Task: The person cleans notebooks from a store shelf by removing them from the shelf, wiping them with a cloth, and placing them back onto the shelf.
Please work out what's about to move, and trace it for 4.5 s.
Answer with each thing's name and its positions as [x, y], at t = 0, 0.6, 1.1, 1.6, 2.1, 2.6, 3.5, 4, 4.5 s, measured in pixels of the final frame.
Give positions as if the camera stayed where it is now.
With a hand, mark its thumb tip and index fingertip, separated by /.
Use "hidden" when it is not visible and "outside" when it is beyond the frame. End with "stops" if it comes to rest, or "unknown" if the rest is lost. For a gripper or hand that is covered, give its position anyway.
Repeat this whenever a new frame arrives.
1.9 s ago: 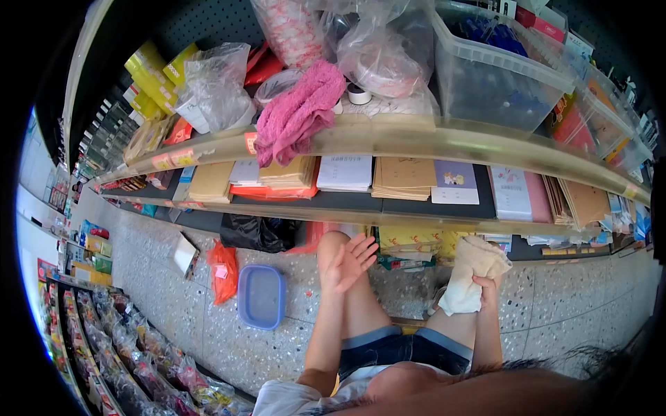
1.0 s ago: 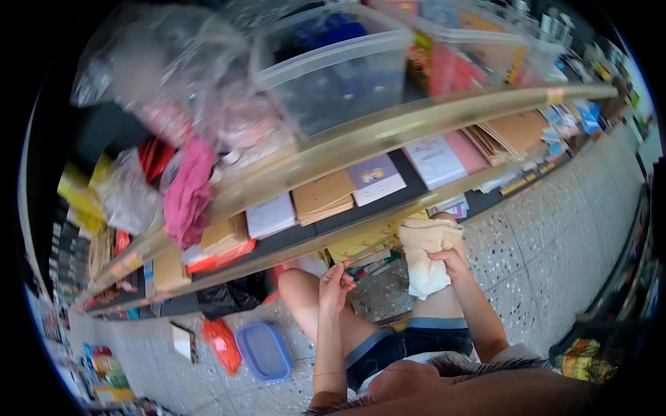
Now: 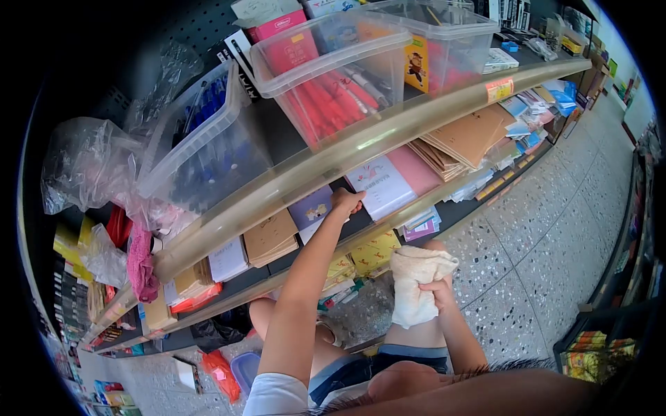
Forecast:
cream cleaning cloth: [417, 282] [430, 282] [437, 282] [436, 283] [432, 283] [430, 284] [473, 275] [382, 277] [350, 308]
white notebook with pink illustration: [380, 186] [380, 186] [380, 186] [380, 186] [380, 186] [382, 183] [403, 273] [375, 312] [373, 323]
left hand: [365, 194]/[359, 203] [367, 192]/[359, 198] [368, 191]/[358, 200] [368, 186]/[359, 194] [367, 189]/[358, 195] [365, 188]/[355, 187] [376, 285]/[379, 279] [353, 324]/[356, 320] [350, 327]/[353, 323]
right hand: [421, 285]/[419, 258] [435, 287]/[431, 260] [439, 287]/[439, 259] [439, 287]/[439, 259] [437, 289]/[441, 257] [435, 290]/[438, 254] [471, 285]/[481, 257] [393, 284]/[384, 274] [362, 312]/[351, 303]

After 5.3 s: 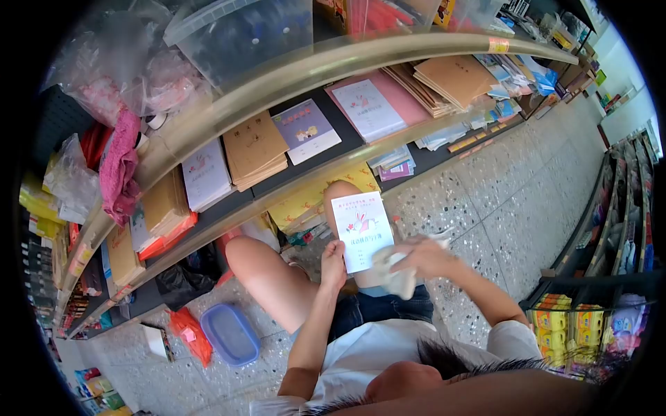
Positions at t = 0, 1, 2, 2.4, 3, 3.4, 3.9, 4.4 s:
cream cleaning cloth: [399, 268] [428, 230] [396, 260] [378, 253] [392, 253] [431, 221] [404, 232] [386, 235]
white notebook with pink illustration: [363, 231] [366, 227] [365, 225] [365, 222] [367, 223] [374, 232] [372, 219] [373, 240]
left hand: [342, 241]/[347, 242] [347, 238]/[352, 233] [350, 239]/[354, 238] [353, 239]/[357, 238] [355, 238]/[359, 238] [352, 240]/[358, 241] [397, 240]/[381, 224] [363, 249]/[362, 237]
right hand: [407, 271]/[395, 273] [438, 237]/[429, 226] [406, 263]/[396, 253] [383, 268]/[373, 258] [406, 259]/[389, 248] [438, 231]/[431, 214] [404, 239]/[399, 219] [401, 241]/[383, 228]

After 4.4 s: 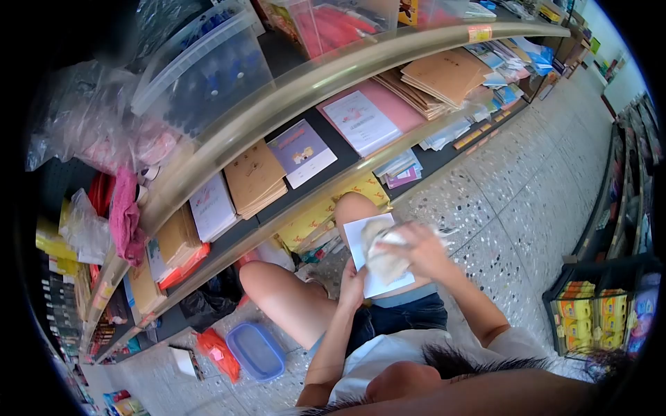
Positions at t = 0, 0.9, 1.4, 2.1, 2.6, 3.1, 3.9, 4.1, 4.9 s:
cream cleaning cloth: [386, 252] [361, 209] [364, 248] [415, 219] [470, 274] [342, 226] [316, 228] [309, 239] [327, 234]
white notebook with pink illustration: [378, 255] [378, 258] [377, 253] [380, 254] [376, 253] [315, 240] [269, 239] [228, 226] [213, 215]
left hand: [369, 264]/[367, 252] [366, 268]/[363, 253] [351, 257]/[360, 248] [362, 259]/[367, 254] [358, 258]/[363, 254] [341, 265]/[329, 254] [266, 288]/[266, 279] [225, 268]/[225, 261] [208, 242]/[198, 240]
right hand: [402, 256]/[382, 246] [376, 209]/[366, 202] [378, 256]/[360, 249] [430, 231]/[417, 213] [469, 271]/[464, 268] [325, 242]/[322, 215] [305, 244]/[304, 229] [308, 242]/[309, 223] [326, 240]/[330, 220]

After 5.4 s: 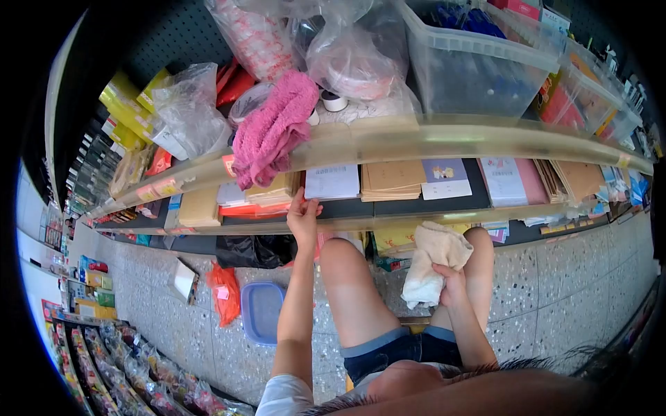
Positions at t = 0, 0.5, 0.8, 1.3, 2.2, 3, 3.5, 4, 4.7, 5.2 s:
cream cleaning cloth: [434, 261] [439, 262] [439, 262] [439, 264] [470, 270] [489, 284] stops
left hand: [315, 200]/[303, 189] [315, 199]/[303, 188] [316, 196]/[304, 187] [317, 196]/[305, 185] [355, 227]/[352, 217] [490, 171]/[480, 180] [484, 174]/[477, 178] [487, 173]/[477, 176] [488, 172]/[480, 166] [488, 174]/[478, 167]
right hand: [434, 265]/[443, 247] [440, 268]/[447, 250] [440, 268]/[446, 251] [440, 269]/[449, 251] [472, 273]/[472, 256] [492, 288]/[488, 269] stops

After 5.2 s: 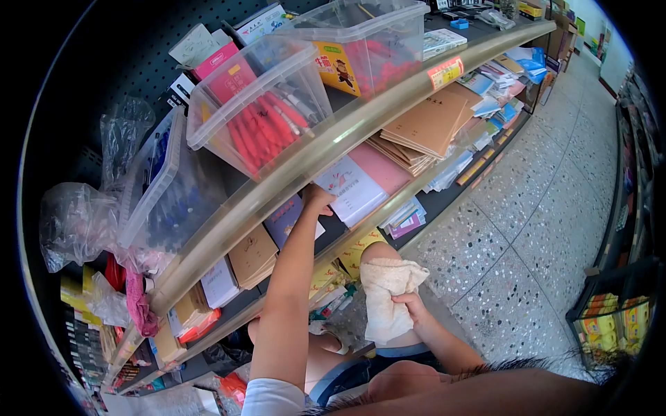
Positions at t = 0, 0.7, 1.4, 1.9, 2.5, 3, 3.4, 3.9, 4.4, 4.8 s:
cream cleaning cloth: [390, 295] [390, 295] [392, 297] [390, 296] [400, 293] [404, 303] [416, 252] [376, 309] [455, 296] [425, 292]
white notebook with pink illustration: [351, 189] [351, 189] [351, 189] [352, 189] [346, 191] [402, 294] [396, 304] [389, 301] [382, 305] [382, 303]
left hand: [336, 198]/[326, 197] [336, 196]/[328, 194] [334, 196]/[324, 197] [326, 191]/[321, 194] [323, 197]/[325, 198] [381, 304]/[382, 298] [375, 310]/[378, 308] [370, 314]/[372, 309] [363, 316]/[366, 314] [362, 318]/[363, 313]
right hand: [392, 300]/[384, 280] [391, 299]/[385, 278] [393, 301]/[385, 280] [394, 301]/[388, 278] [405, 297]/[393, 284] [417, 313]/[403, 295] [427, 260]/[418, 249] [393, 320]/[372, 309] [462, 306]/[454, 291] [432, 296]/[425, 281]

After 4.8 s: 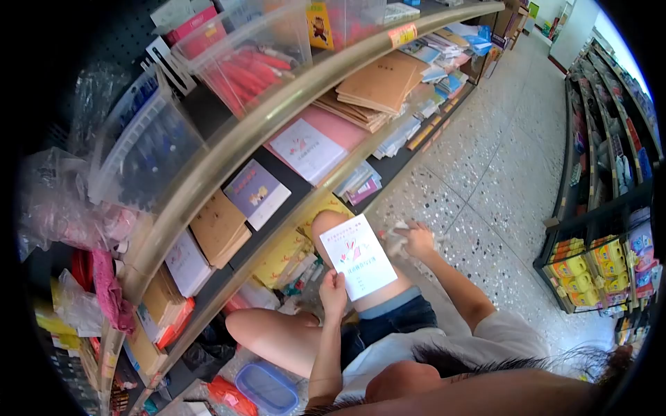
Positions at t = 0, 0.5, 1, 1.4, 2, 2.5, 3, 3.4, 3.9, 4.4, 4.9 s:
cream cleaning cloth: [398, 241] [368, 254] [354, 287] [372, 203] [408, 289] [357, 241] [432, 243] [332, 241] [308, 249] [315, 250] [312, 259]
white notebook with pink illustration: [358, 257] [338, 247] [359, 264] [360, 270] [360, 269] [362, 272] [351, 273] [308, 279] [290, 286] [191, 277] [187, 272]
left hand: [341, 276]/[340, 271] [376, 275]/[365, 259] [350, 285]/[348, 273] [349, 282]/[347, 273] [339, 281]/[347, 279] [345, 278]/[351, 277] [334, 281]/[340, 279] [335, 281]/[320, 274] [283, 323]/[281, 314] [193, 304]/[190, 298] [182, 290]/[180, 285]
right hand: [405, 245]/[396, 230] [376, 262]/[367, 243] [373, 285]/[350, 281] [377, 207]/[370, 195] [421, 289]/[405, 291] [375, 249]/[358, 237] [439, 251]/[429, 241] [317, 267]/[307, 254] [296, 280]/[288, 277] [316, 252]/[308, 236] [313, 258]/[303, 240]

